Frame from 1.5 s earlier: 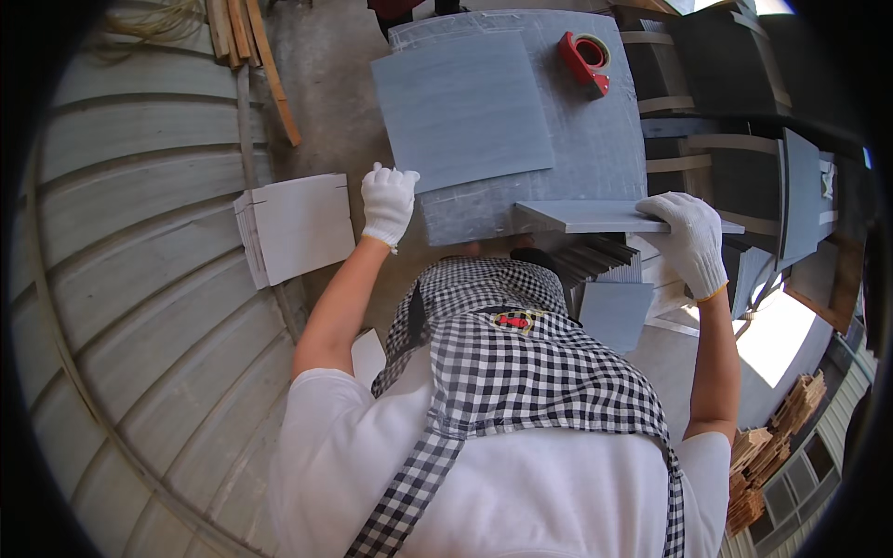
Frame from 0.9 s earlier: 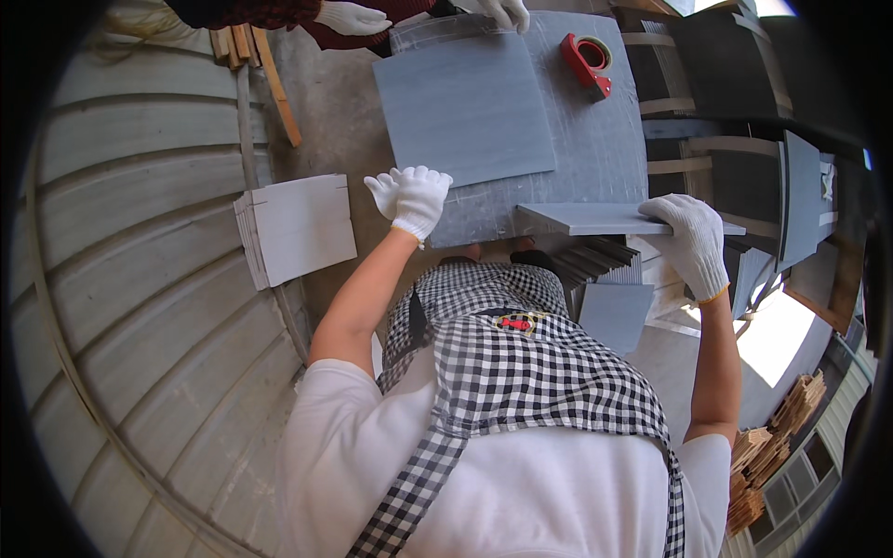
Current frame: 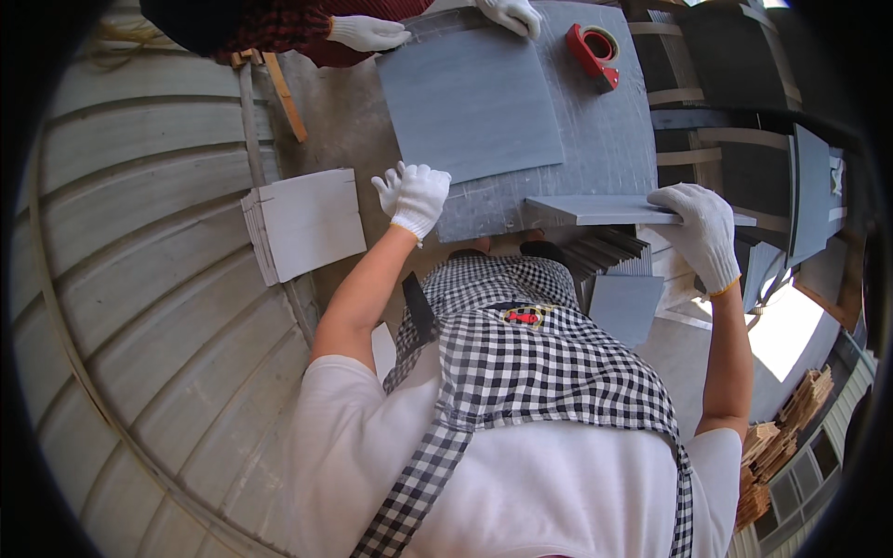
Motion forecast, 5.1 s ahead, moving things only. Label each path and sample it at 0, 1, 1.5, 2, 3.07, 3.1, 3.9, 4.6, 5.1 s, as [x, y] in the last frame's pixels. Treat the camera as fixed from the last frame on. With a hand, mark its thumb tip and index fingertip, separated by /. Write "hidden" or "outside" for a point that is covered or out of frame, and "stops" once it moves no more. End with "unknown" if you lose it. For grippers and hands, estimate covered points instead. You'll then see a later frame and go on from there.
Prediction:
white work glove: [386, 190] [380, 187] [385, 192] [387, 191] hidden hidden [384, 194] [414, 231] [437, 259]
left hand: [431, 185]/[427, 187] [426, 182]/[429, 172] [431, 183]/[428, 178] [428, 182]/[421, 178] [423, 189]/[424, 181] [423, 190]/[425, 182] [418, 194]/[437, 170] [438, 195]/[426, 178] [433, 231]/[435, 217]

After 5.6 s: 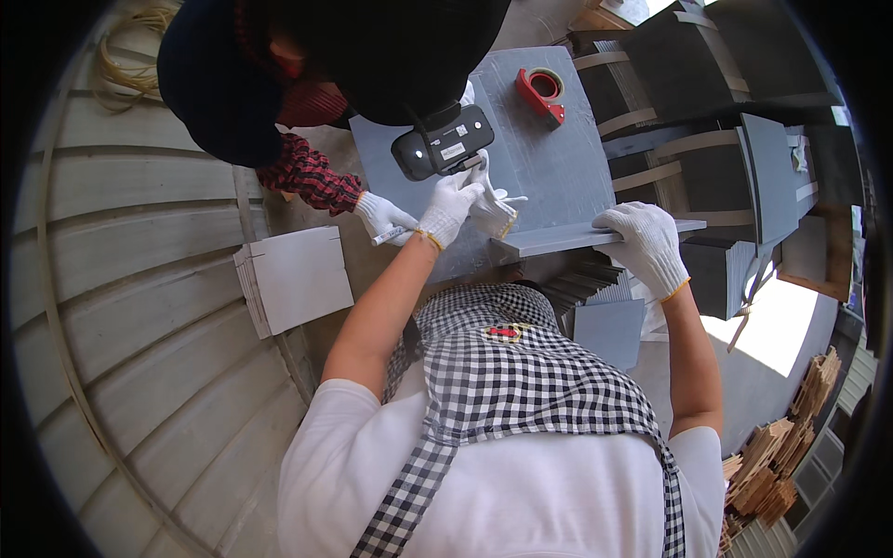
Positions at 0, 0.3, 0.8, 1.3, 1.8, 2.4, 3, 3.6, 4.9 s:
white work glove: [493, 206] [519, 167] [515, 141] stops
left hand: [482, 188]/[477, 164] [505, 143]/[496, 126] [496, 218]/[495, 219] [450, 289]/[449, 293] [454, 286]/[453, 291] [456, 266]/[448, 250] [451, 262]/[437, 236] stops

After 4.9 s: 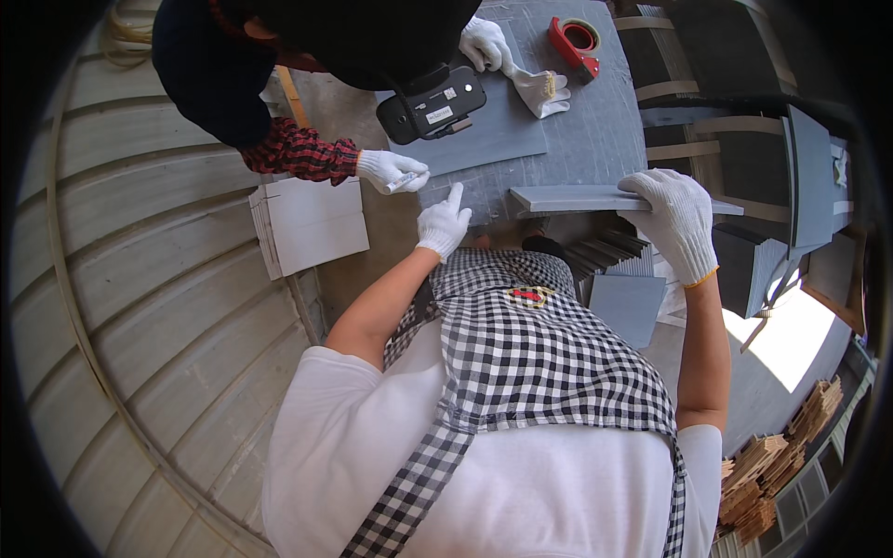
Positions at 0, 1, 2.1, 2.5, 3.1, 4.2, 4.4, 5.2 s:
left hand: [467, 211]/[454, 184] [463, 212]/[447, 180] [479, 211]/[463, 177] [535, 226]/[516, 171] [574, 217]/[528, 167] [551, 202]/[519, 174] [549, 208]/[515, 172] [529, 210]/[514, 190]
right hand: [628, 204]/[628, 186] [626, 202]/[626, 185] [640, 200]/[639, 184] [632, 198]/[633, 182] [641, 222]/[636, 188] [674, 175]/[658, 182] [671, 180]/[657, 184] [663, 195]/[658, 175]

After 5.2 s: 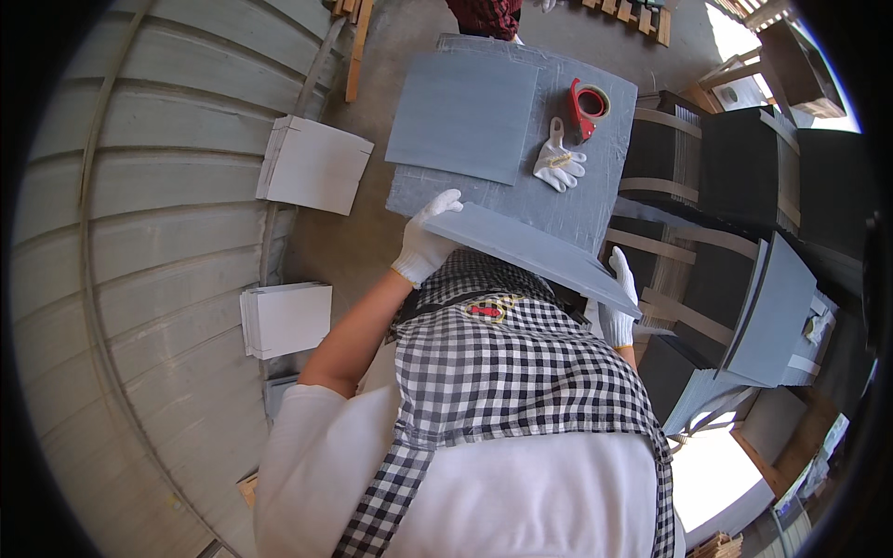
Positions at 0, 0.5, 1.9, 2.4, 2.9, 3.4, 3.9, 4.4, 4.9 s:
gray square stone tile: [530, 251] [544, 252] [550, 247] [553, 244] [551, 245] [556, 246] [559, 225] [561, 190] [549, 198]
left hand: [462, 227]/[457, 204] [479, 236]/[458, 191] [486, 231]/[471, 194] [487, 230]/[472, 191] [482, 224]/[468, 190] [475, 223]/[471, 192] [488, 213]/[486, 193] [502, 164]/[495, 154] [466, 187]/[449, 158]
right hand: [603, 272]/[609, 253] [602, 269]/[596, 263] [602, 265]/[604, 258] [600, 263]/[600, 257] [600, 263]/[602, 257] [595, 270]/[601, 258] [597, 299]/[599, 289] [611, 248]/[609, 238] [596, 227]/[597, 226]

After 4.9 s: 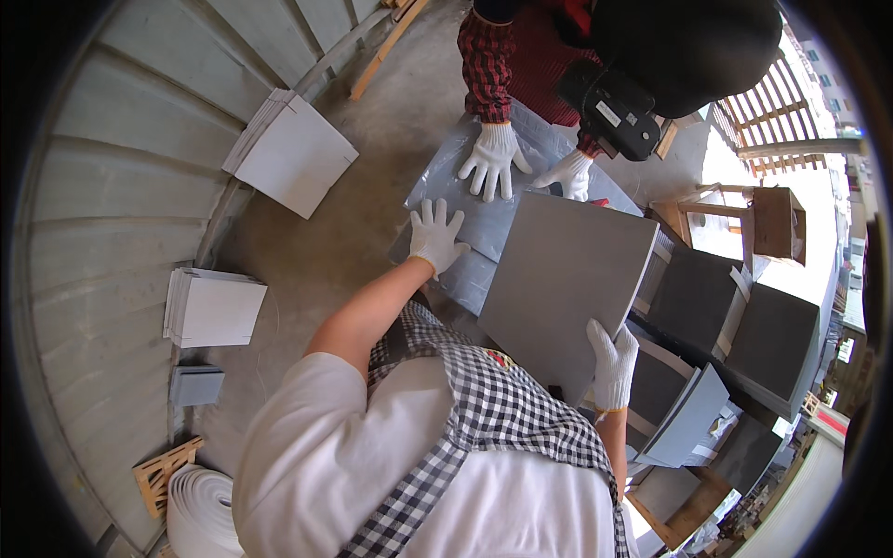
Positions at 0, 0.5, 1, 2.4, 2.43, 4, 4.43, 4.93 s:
gray square stone tile: [562, 290] [543, 261] [533, 253] [534, 217] [535, 215] [491, 191] [496, 212] [496, 212]
left hand: [465, 244]/[458, 211] [445, 250]/[441, 215] [442, 257]/[443, 223] [438, 247]/[435, 223] [440, 245]/[435, 222] [417, 220]/[395, 195] [442, 214]/[444, 178] [653, 334]/[667, 319]
right hand: [595, 324]/[591, 321] [578, 286]/[573, 285] [574, 280]/[570, 279] [574, 226]/[565, 227] [575, 223]/[566, 223] [494, 268]/[501, 267] [548, 368]/[540, 363] [636, 459]/[635, 462]

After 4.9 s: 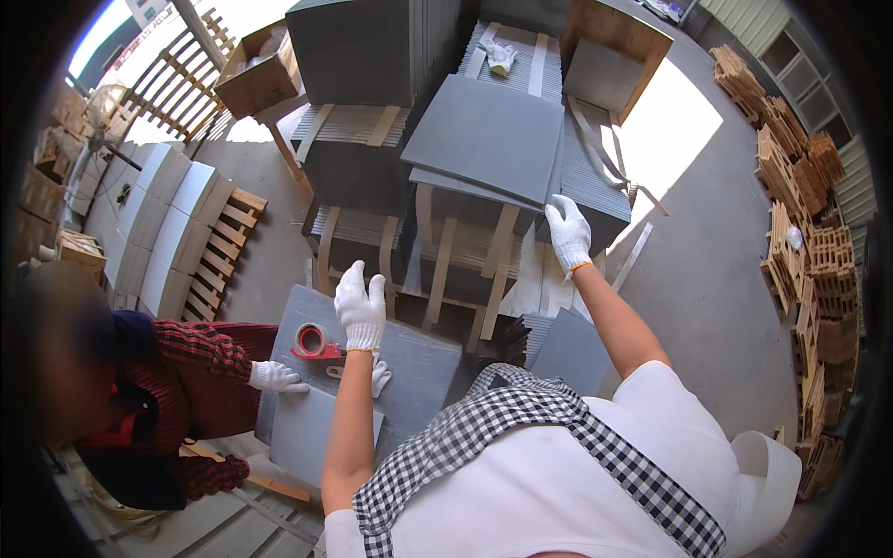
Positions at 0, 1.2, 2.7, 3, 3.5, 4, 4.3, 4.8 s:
gray square stone tile: [487, 137] [493, 135] [486, 138] [488, 129] [491, 135] [484, 130] [488, 140] [484, 204]
left hand: [376, 280]/[357, 266] [418, 139]/[398, 163] [367, 139]/[386, 163] [416, 142]/[399, 164] [417, 143]/[402, 164] [417, 126]/[402, 145] [426, 145]/[410, 168] [434, 269]/[420, 282]
right hand: [548, 208]/[555, 198] [535, 194]/[544, 183] [410, 194]/[405, 164] [533, 190]/[537, 179] [539, 196]/[549, 192] [554, 158]/[537, 166] [554, 155]/[546, 161] [556, 211]/[554, 208]

